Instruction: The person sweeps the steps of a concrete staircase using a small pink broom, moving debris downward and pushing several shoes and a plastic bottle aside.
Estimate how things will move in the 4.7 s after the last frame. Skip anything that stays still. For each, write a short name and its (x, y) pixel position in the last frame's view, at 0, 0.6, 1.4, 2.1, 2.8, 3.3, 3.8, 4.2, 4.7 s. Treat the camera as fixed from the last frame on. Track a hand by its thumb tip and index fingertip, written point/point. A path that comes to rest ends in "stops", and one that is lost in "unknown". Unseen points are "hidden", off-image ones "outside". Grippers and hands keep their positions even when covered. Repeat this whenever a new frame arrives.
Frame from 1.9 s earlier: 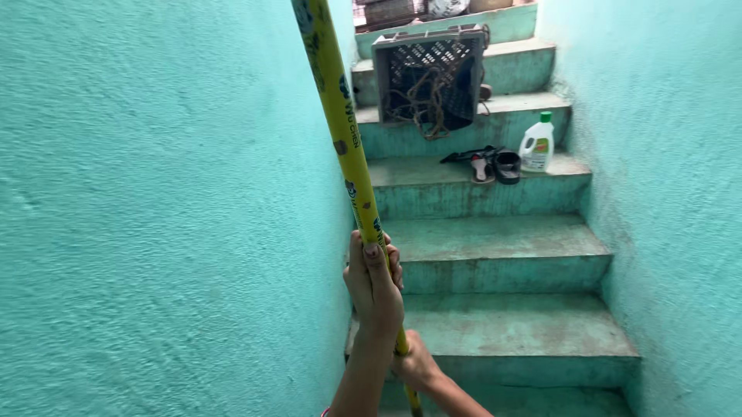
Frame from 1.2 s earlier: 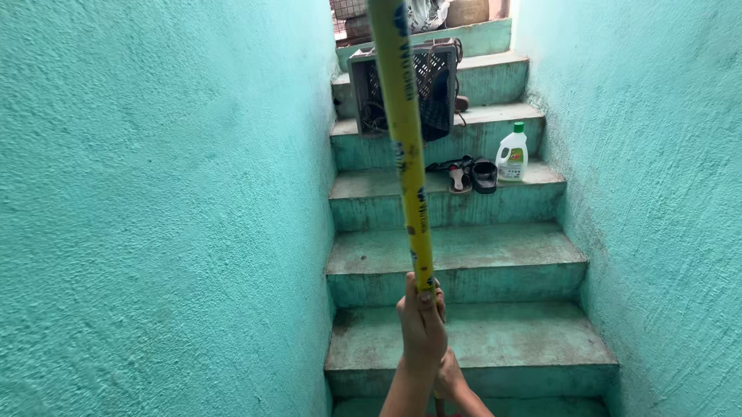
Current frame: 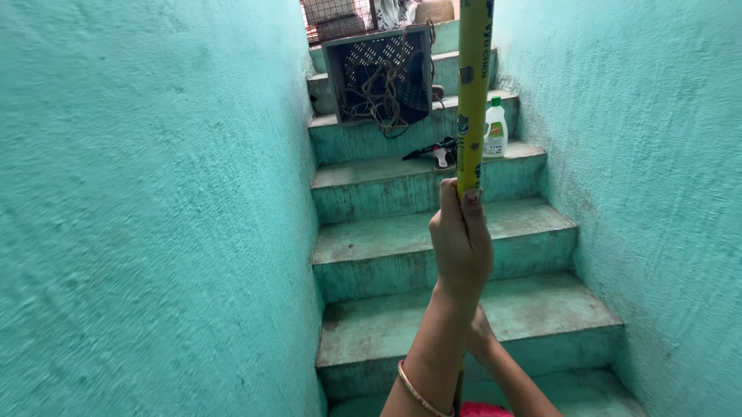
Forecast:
pink broom with yellow handle: (468, 183) (466, 210) (464, 205) (367, 291) (360, 306) (374, 307) (387, 316) (382, 316) (389, 302)
left hand: (468, 190)/(474, 194) (472, 229)/(474, 231) (483, 255)/(494, 254) (384, 314)/(399, 314) (375, 332)/(392, 329) (379, 334)/(392, 335) (390, 353)/(399, 344) (383, 355)/(391, 348) (389, 340)/(401, 331)
right hand: (445, 307)/(442, 292) (449, 323)/(444, 309) (446, 365)/(446, 378) (395, 414)/outside outside outside outside/(390, 416) (378, 410)/(377, 403) outside

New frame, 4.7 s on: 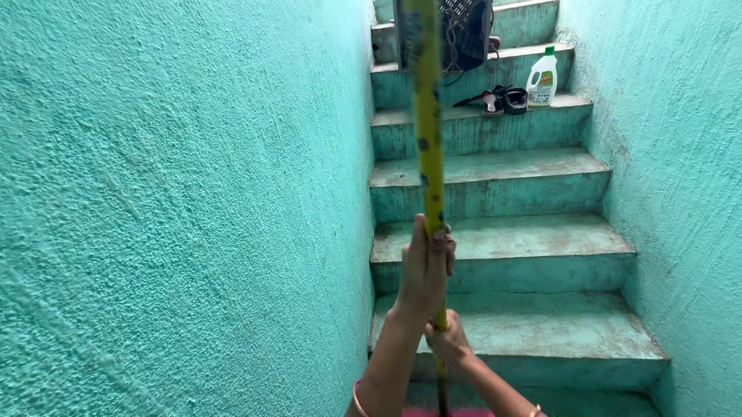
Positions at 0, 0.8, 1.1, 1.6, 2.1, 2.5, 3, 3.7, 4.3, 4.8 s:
pink broom with yellow handle: (435, 220) (456, 230) (427, 206) (439, 209) (436, 218) (456, 235) (455, 245) (415, 233) (397, 223) (409, 217)
left hand: (437, 233)/(447, 231) (452, 241)/(462, 241) (427, 218)/(441, 221) (435, 227)/(445, 226) (432, 233)/(441, 234) (443, 244)/(458, 238) (438, 255)/(454, 250) (404, 244)/(426, 244) (384, 232)/(407, 233) (405, 226)/(423, 229)
right hand: (422, 322)/(432, 333) (424, 313)/(429, 317) (422, 326)/(430, 336) (424, 324)/(427, 322) (428, 327)/(428, 318) (437, 301)/(438, 297) (432, 312)/(437, 317) (419, 325)/(424, 328) (408, 322)/(419, 328) (413, 319)/(415, 322)

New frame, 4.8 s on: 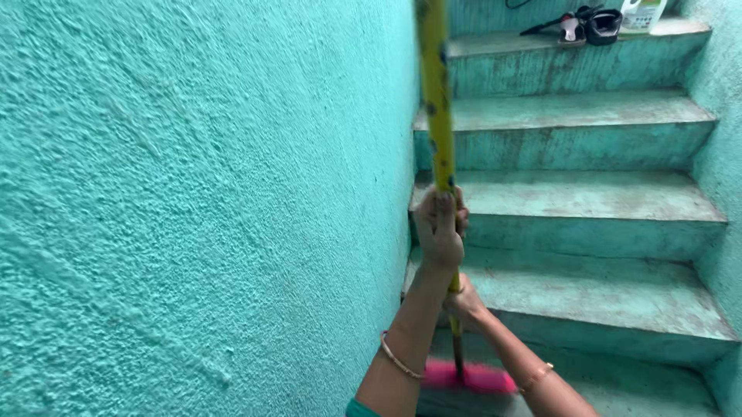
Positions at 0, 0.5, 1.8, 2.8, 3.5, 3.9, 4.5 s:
pink broom with yellow handle: (444, 183) (486, 205) (559, 190) outside outside outside outside
left hand: (445, 195)/(462, 198) (485, 210)/(496, 217) (571, 200)/(572, 211) outside outside outside outside
right hand: (438, 289)/(439, 292) (451, 290)/(454, 274) (510, 305)/(514, 300) (646, 310)/(655, 301) (674, 307)/(683, 298) (678, 310)/(688, 299) (675, 303)/(685, 290)

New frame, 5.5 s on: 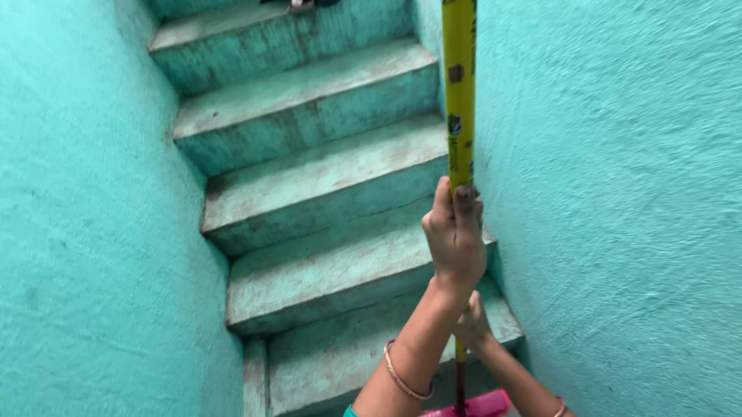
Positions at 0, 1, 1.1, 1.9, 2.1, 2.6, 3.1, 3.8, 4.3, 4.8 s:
pink broom with yellow handle: (461, 177) (432, 231) (438, 235) (441, 201) (470, 190) (580, 180) (601, 208) (559, 191) (535, 203) (434, 209)
left hand: (467, 183)/(478, 194) (420, 251)/(433, 246) (424, 257)/(435, 251) (431, 247)/(444, 240) (462, 240)/(475, 231) (595, 240)/(586, 230) (624, 265)/(611, 253) (578, 228)/(582, 233) (538, 252)/(547, 235) (400, 283)/(438, 262)
right hand: (443, 305)/(448, 286) (417, 301)/(423, 269) (418, 300)/(423, 277) (429, 303)/(435, 280) (442, 296)/(443, 286) (481, 285)/(488, 279) (497, 284)/(508, 283) (492, 298)/(498, 302) (476, 272)/(471, 268) (406, 288)/(416, 298)

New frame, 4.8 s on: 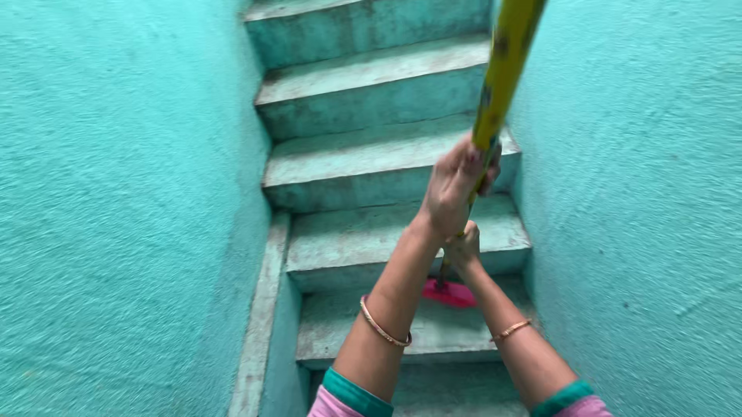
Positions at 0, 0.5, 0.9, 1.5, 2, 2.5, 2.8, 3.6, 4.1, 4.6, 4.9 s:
pink broom with yellow handle: (483, 137) (384, 114) (331, 119) (280, 101) (256, 115) (260, 132) (257, 105) (270, 137) (290, 144) (278, 134) (257, 97)
left hand: (468, 149)/(495, 152) (346, 128)/(385, 136) (285, 128)/(323, 140) (221, 111)/(269, 120) (209, 120)/(244, 129) (214, 138)/(248, 143) (205, 120)/(241, 120) (217, 144)/(255, 143) (234, 150)/(264, 151) (207, 142)/(242, 145) (205, 110)/(240, 123)
right hand: (439, 228)/(447, 240) (391, 235)/(398, 250) (352, 243)/(361, 254) (326, 233)/(334, 242) (304, 238)/(306, 242) (300, 236)/(304, 240) (298, 217)/(306, 224) (304, 228)/(312, 234) (312, 227)/(316, 232) (309, 223)/(310, 220) (311, 231)/(310, 233)

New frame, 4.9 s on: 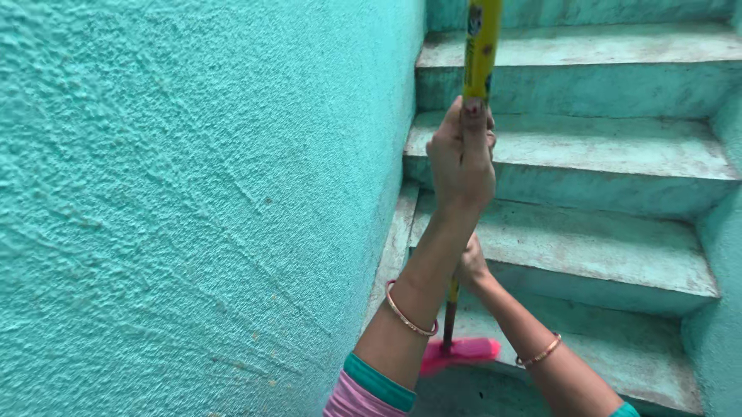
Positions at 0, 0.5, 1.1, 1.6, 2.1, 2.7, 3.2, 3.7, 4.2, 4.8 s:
pink broom with yellow handle: (477, 93) (625, 158) outside outside outside (687, 278) (680, 284) (737, 227) outside (674, 256)
left hand: (475, 108)/(492, 129) (640, 163)/(639, 166) outside outside outside outside (741, 308)/(725, 310) outside outside (741, 284)/(737, 262)
right hand: (448, 242)/(442, 242) (530, 259)/(524, 259) (634, 297)/(628, 300) (737, 326)/(731, 332) (636, 357)/(638, 365) (607, 322)/(600, 320) (606, 336)/(600, 325) (628, 297)/(651, 267) (643, 297)/(658, 282) (535, 290)/(543, 282)

